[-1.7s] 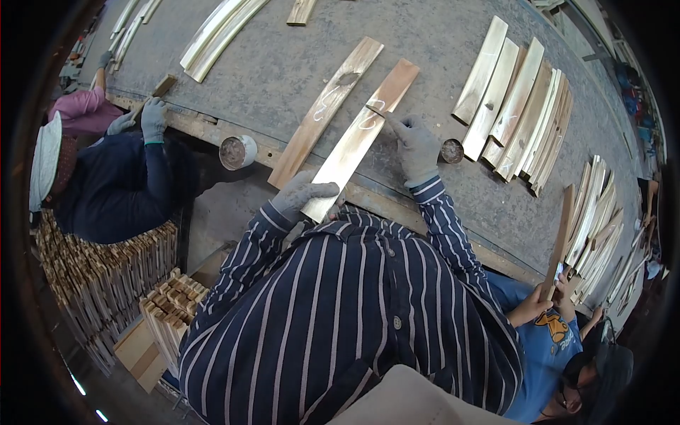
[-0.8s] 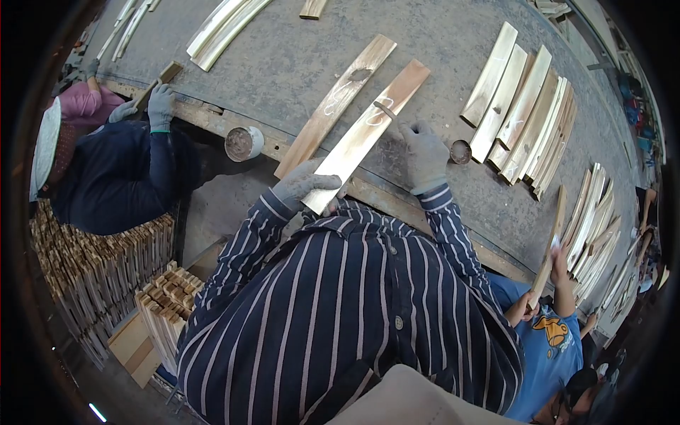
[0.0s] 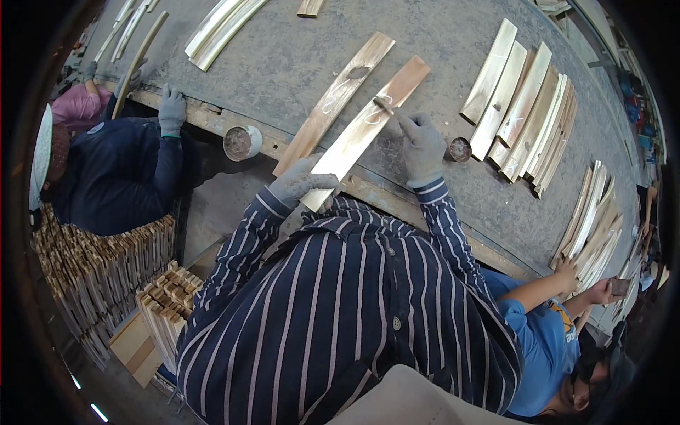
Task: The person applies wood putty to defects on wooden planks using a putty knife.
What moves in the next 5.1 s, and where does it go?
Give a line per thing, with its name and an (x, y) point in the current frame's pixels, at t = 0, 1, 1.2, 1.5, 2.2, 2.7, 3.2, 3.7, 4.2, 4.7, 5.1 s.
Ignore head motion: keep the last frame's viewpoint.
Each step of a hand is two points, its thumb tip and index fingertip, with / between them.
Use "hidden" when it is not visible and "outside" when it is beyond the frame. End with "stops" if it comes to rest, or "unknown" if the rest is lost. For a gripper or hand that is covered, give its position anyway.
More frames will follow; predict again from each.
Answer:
putty knife: (387, 107) (395, 111) (409, 130) (407, 116) (561, 115) (456, 70) (419, 55) (551, 109) (543, 107) (505, 93) (458, 93)
cream plank with reddish end: (365, 131) (373, 118) (373, 112) (401, 84) (551, 91) (544, 99) stops
pale plank with dark knot: hidden hidden hidden hidden outside outside (398, 33) (536, 77) (527, 91) stops
brown plank with chalk mark and orange stain: hidden hidden hidden hidden outside outside outside outside outside outside (433, 75)
pale cream plank: hidden hidden hidden hidden outside outside outside outside outside outside (379, 14)
reddish plank with putty patches and chalk zigzag: hidden hidden hidden hidden outside outside outside outside outside outside (349, 6)
tan grained plank with chalk mark: (310, 7) (310, 7) (310, 7) (310, 7) (310, 7) (310, 7) (310, 7) outside outside (358, 44) outside
left hand: (337, 179)/(337, 170) (330, 179)/(319, 161) (332, 176)/(327, 139) (366, 149)/(343, 101) outside (379, 52)/(358, 32) (402, 95)/(399, 81) outside outside (345, 42)/(332, 25) (392, 130)/(432, 127)
right hand: (408, 130)/(395, 112) (414, 133)/(402, 115) (412, 137)/(409, 128) (390, 133)/(390, 138) (546, 117)/(541, 123) (462, 82)/(458, 74) (409, 65)/(409, 63) (533, 108)/(529, 112) (533, 113)/(544, 111) (491, 100)/(499, 94) (440, 96)/(422, 89)

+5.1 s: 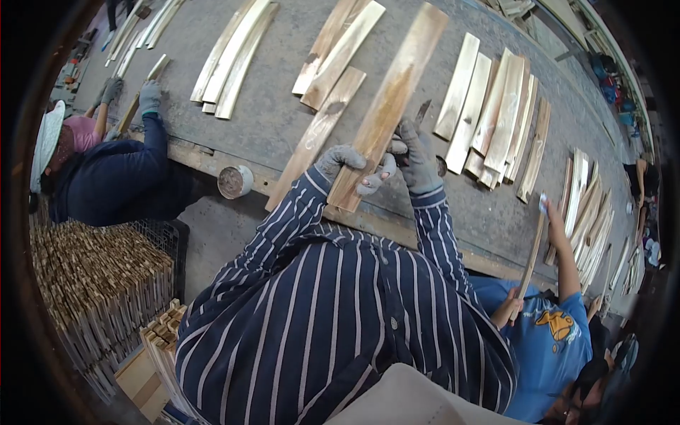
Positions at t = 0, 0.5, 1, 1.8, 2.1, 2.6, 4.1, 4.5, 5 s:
putty knife: (421, 115) (430, 114) (438, 114) (545, 161) (530, 147) (509, 129) (415, 120) (409, 109) (391, 132)
brown plank with chalk mark and orange stain: (389, 104) (486, 118) (499, 104) (518, 109) (508, 94) (508, 98) (510, 103) stops
pale cream plank: (343, 53) (340, 56) (352, 66) (544, 117) (571, 146) (536, 144) stops
reddish plank with putty patches and chalk zigzag: (323, 45) (323, 45) (323, 45) (323, 45) (323, 45) (329, 33) (368, 106) (394, 107) (394, 107)
left hand: (363, 157)/(400, 150) (321, 97)/(303, 91) (335, 123)/(327, 111) (464, 98)/(470, 77) (502, 121)/(480, 115) (323, 71)/(296, 54) (328, 159)/(371, 164) (348, 158)/(387, 168) (347, 159)/(383, 170)
right hand: (404, 121)/(389, 116) (490, 114)/(493, 114) (429, 120)/(421, 115) (524, 157)/(524, 151) (562, 165)/(559, 164) (502, 134)/(510, 129) (401, 129)/(392, 136) (411, 131)/(412, 115) (412, 157)/(401, 134)

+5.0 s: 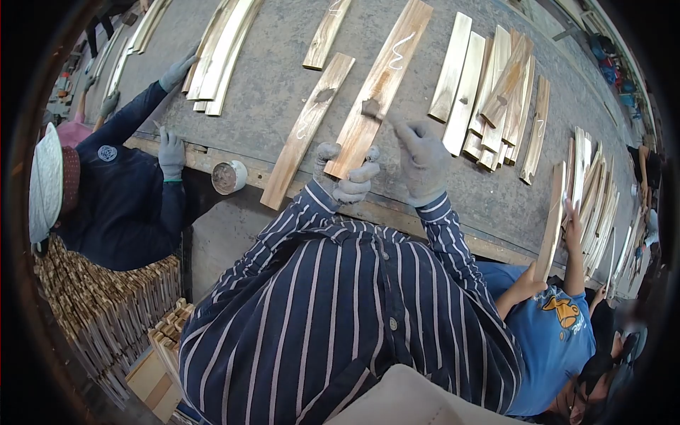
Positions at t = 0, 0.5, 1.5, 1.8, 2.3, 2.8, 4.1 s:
putty knife: (379, 115) (387, 109) (401, 133) (376, 122) (404, 123) (467, 123) (262, 41)
reddish plank with putty patches and chalk zigzag: (379, 88) (386, 89) (342, 113) (316, 126) (308, 122) stops
tan grained plank with chalk mark: (327, 30) (327, 30) (327, 30) (327, 30) (327, 30) (329, 19) outside
left hand: (333, 146)/(372, 154) (338, 148)/(378, 159) (324, 195)/(326, 183) (300, 205)/(275, 180) (302, 111)/(274, 92) (333, 54)/(317, 58) (210, 41)/(199, 54)
right hand: (403, 140)/(390, 116) (413, 141)/(402, 118) (415, 151)/(405, 133) (395, 141)/(387, 124) (406, 133)/(403, 119) (478, 137)/(482, 137) (250, 58)/(256, 62)

